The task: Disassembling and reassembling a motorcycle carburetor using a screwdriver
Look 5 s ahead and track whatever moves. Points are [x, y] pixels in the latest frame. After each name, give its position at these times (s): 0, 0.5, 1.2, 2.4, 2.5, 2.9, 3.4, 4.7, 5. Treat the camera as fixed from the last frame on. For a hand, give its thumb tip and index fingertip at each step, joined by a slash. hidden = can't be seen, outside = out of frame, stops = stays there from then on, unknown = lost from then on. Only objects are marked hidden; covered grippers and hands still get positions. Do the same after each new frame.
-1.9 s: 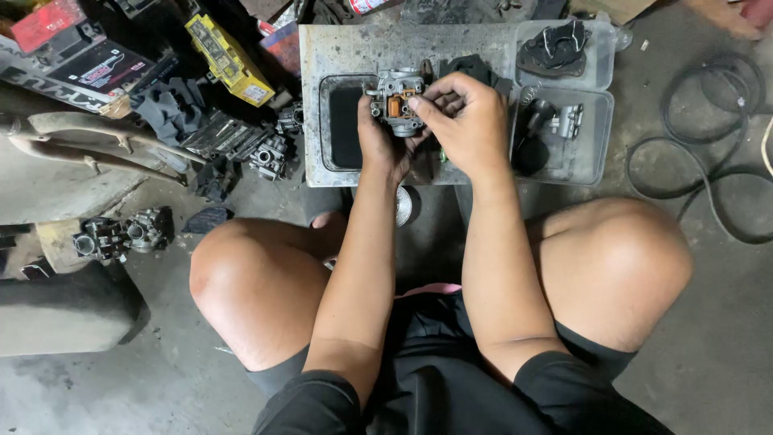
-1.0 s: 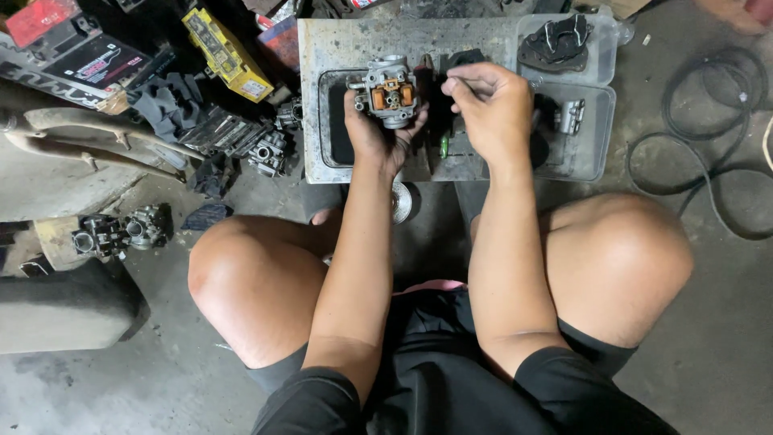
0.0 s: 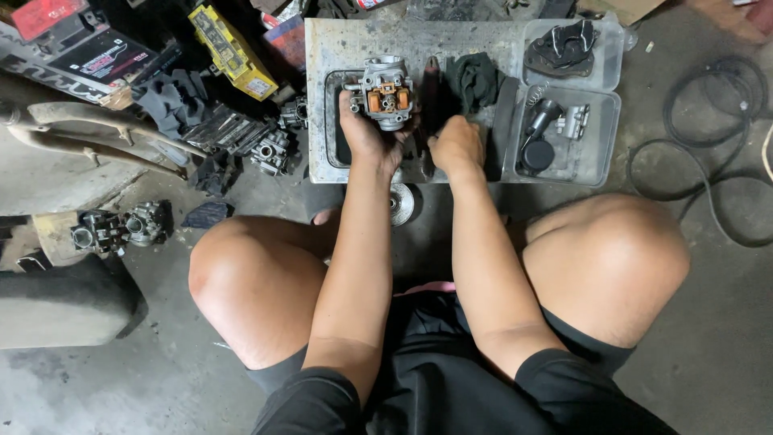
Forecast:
carburetor with orange floats: [386, 95] [386, 94] [394, 99] [388, 95] [387, 95] [384, 95] [389, 98] [417, 104] [422, 104]
thin metal punch: hidden hidden hidden [469, 83] [464, 85] [458, 106] [467, 111] hidden hidden
left hand: [347, 83]/[377, 84] [351, 85]/[377, 80] [354, 77]/[380, 77] [352, 93]/[379, 76] [346, 93]/[377, 72] [344, 95]/[375, 73] [349, 86]/[376, 83] [380, 81]/[406, 84] [382, 82]/[409, 85]
right hand: [435, 139]/[449, 136] [455, 127]/[462, 119] [446, 128]/[444, 135] [467, 89]/[470, 76] [462, 92]/[467, 77] [446, 117]/[447, 103] [465, 115]/[464, 109] [474, 147]/[469, 137] [459, 137]/[466, 126]

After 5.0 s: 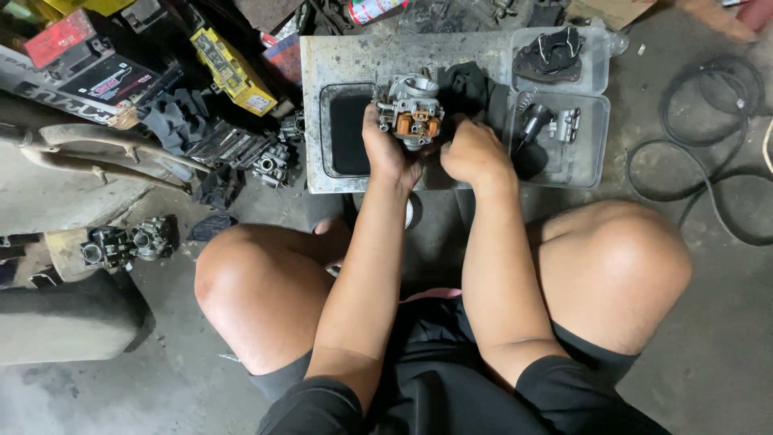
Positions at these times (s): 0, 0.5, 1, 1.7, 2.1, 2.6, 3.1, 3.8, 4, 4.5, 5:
black and red screwdriver: hidden [515, 40] [547, 70] [524, 74] [524, 74] [487, 75] [476, 89] [488, 84] [488, 85] [496, 82] [497, 87]
right hand: [451, 143]/[457, 132] [495, 72]/[481, 67] [495, 87]/[496, 72] [468, 95]/[471, 75] [465, 95]/[472, 71] [438, 99]/[440, 82] [437, 110]/[435, 90] [433, 106]/[486, 34] [434, 108]/[444, 90] [433, 104]/[450, 82] [432, 104]/[450, 87]

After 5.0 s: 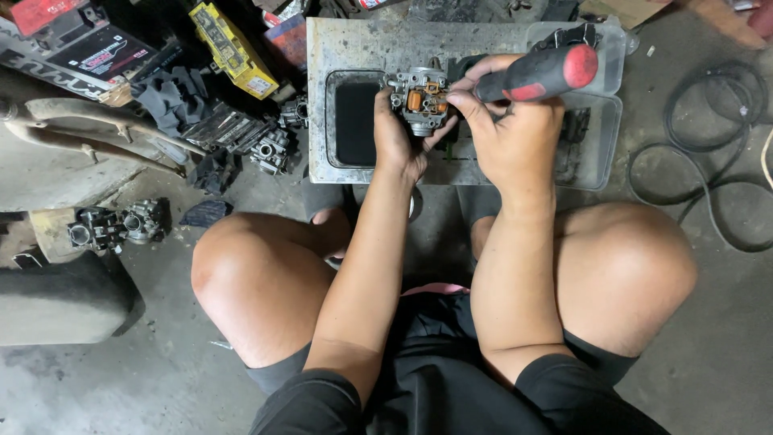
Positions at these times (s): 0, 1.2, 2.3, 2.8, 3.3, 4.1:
black and red screwdriver: [523, 79] [515, 63] [496, 65] stops
right hand: [452, 94]/[473, 76] [446, 90]/[480, 52] [461, 86]/[526, 30] stops

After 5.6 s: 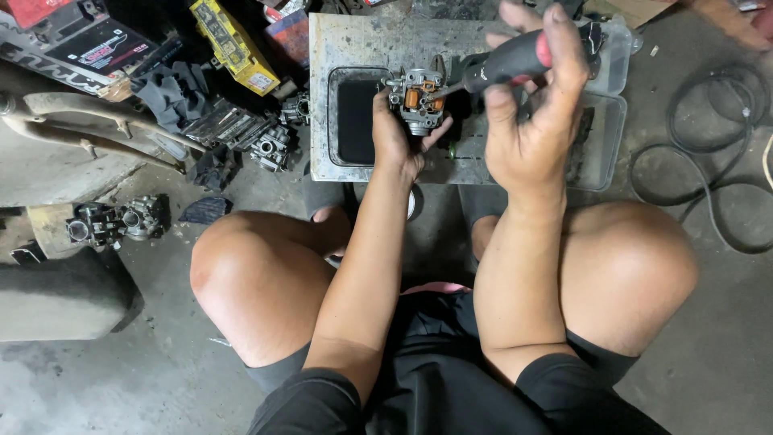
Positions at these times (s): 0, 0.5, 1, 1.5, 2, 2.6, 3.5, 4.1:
black and red screwdriver: [501, 66] [497, 77] [504, 74] [488, 73] [460, 66] [454, 58] [490, 64] [493, 65]
right hand: [486, 88]/[551, 16] [459, 97]/[542, 45] [505, 81]/[590, 22] [498, 84]/[542, 39] [461, 76]/[513, 49] [441, 63]/[473, 19] [461, 103]/[525, 25] [469, 88]/[517, 24]

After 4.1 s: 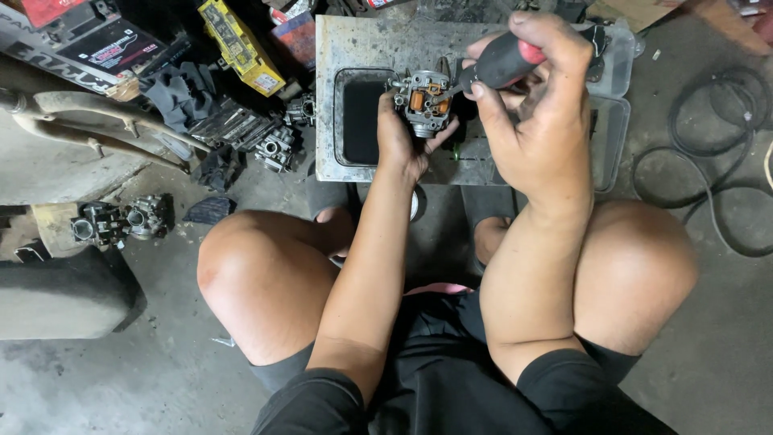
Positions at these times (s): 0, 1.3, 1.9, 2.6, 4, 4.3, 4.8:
black and red screwdriver: [498, 65] [486, 79] [487, 84] [453, 98] [460, 99] stops
right hand: [473, 88]/[522, 24] [448, 100]/[510, 51] [462, 105]/[536, 69] [431, 112]/[444, 80] [434, 122]/[447, 63] [429, 118]/[474, 78] [475, 116]/[451, 52]

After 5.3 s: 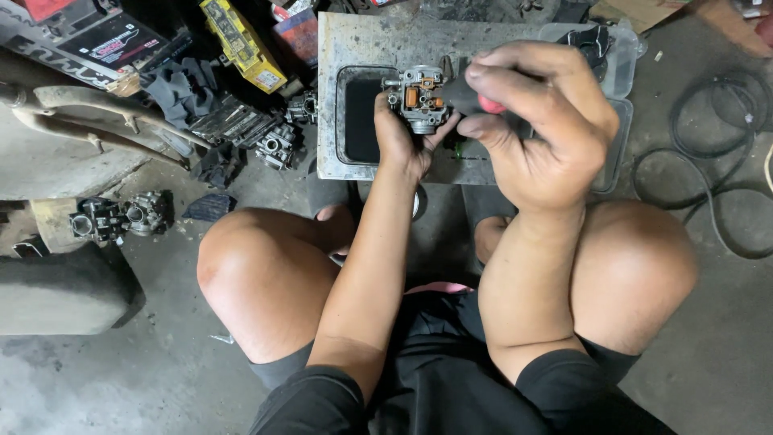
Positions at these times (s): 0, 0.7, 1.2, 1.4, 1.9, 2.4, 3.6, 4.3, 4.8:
black and red screwdriver: [470, 94] [466, 98] [468, 95] [476, 105] [466, 98] [474, 88] [472, 83] [473, 91] [485, 76]
right hand: [450, 110]/[471, 74] [486, 110]/[478, 89] [483, 109]/[475, 75] [444, 138]/[516, 90] [462, 119]/[493, 86] [493, 99]/[484, 41] [494, 91]/[486, 42] [449, 114]/[506, 60] [512, 82]/[500, 26]

